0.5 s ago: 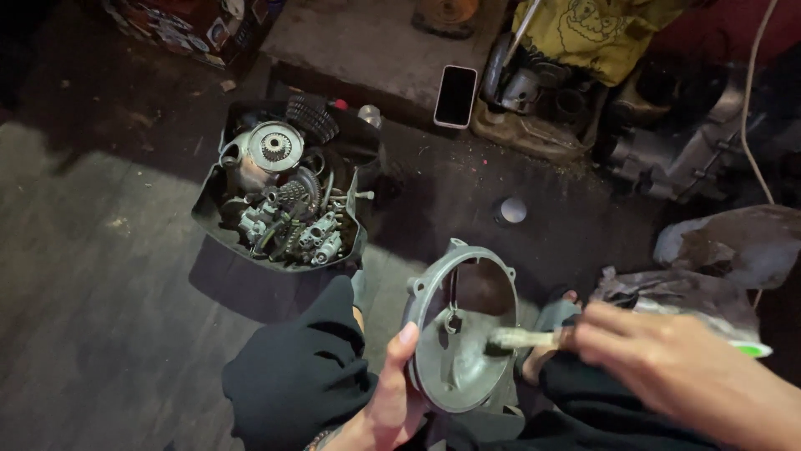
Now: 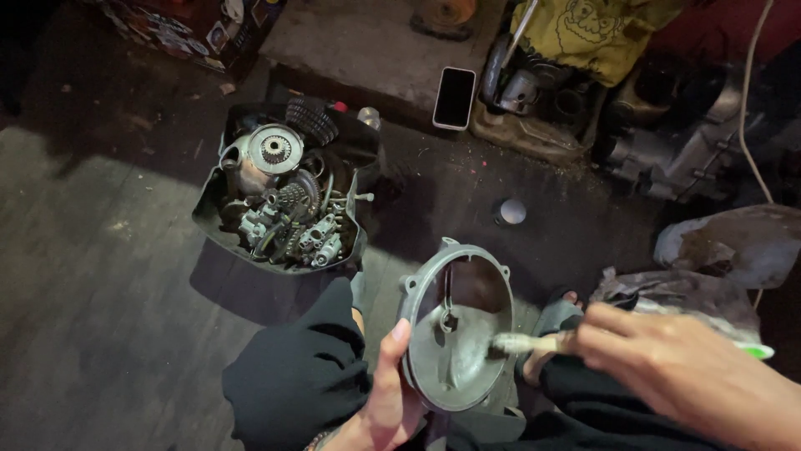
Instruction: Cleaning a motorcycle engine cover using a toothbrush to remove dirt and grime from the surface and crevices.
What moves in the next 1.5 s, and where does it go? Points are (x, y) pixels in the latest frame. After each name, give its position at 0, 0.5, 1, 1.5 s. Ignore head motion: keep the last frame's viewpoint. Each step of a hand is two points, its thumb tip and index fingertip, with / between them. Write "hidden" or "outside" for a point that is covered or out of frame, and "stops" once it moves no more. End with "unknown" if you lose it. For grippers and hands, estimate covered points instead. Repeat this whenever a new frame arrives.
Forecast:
round gray metal engine cover: (457, 326) (433, 315) (398, 308) (434, 308)
green and white toothbrush: (613, 345) (640, 276) (548, 221) (514, 220)
left hand: (401, 328)/(452, 311) (371, 322)/(417, 294) (339, 313)/(384, 290) (443, 327)/(423, 300)
right hand: (596, 368)/(562, 340) (619, 290)/(612, 258) (540, 246)/(540, 238) (510, 236)/(517, 230)

